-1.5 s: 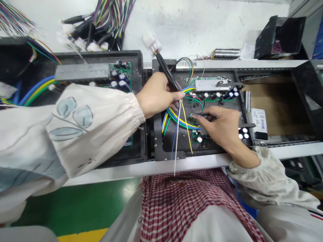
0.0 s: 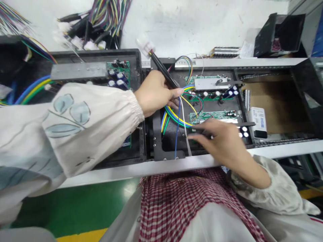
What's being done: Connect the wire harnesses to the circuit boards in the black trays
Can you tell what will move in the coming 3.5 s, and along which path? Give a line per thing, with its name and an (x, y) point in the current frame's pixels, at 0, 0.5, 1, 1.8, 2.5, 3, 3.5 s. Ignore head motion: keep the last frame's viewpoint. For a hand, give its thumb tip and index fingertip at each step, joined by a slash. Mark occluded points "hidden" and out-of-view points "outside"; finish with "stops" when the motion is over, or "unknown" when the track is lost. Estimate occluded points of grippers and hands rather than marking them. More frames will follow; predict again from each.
black-sleeved wire harness with white connector: (169, 79) (169, 78) (170, 81) (172, 83) (176, 123) (176, 123) hidden
black tray with circuit boards: (312, 93) (312, 93) (312, 93) (312, 93) (312, 93) outside outside
left hand: (183, 93)/(182, 94) (188, 90)/(182, 91) (184, 97)/(182, 93) (180, 98)/(178, 97) (177, 112)/(177, 116) (175, 116)/(171, 111) (220, 109)/(216, 118)
right hand: (189, 133)/(191, 128) (196, 145)/(196, 149) (207, 109)/(209, 109) (192, 116)/(191, 114) (193, 114)/(191, 113) unknown

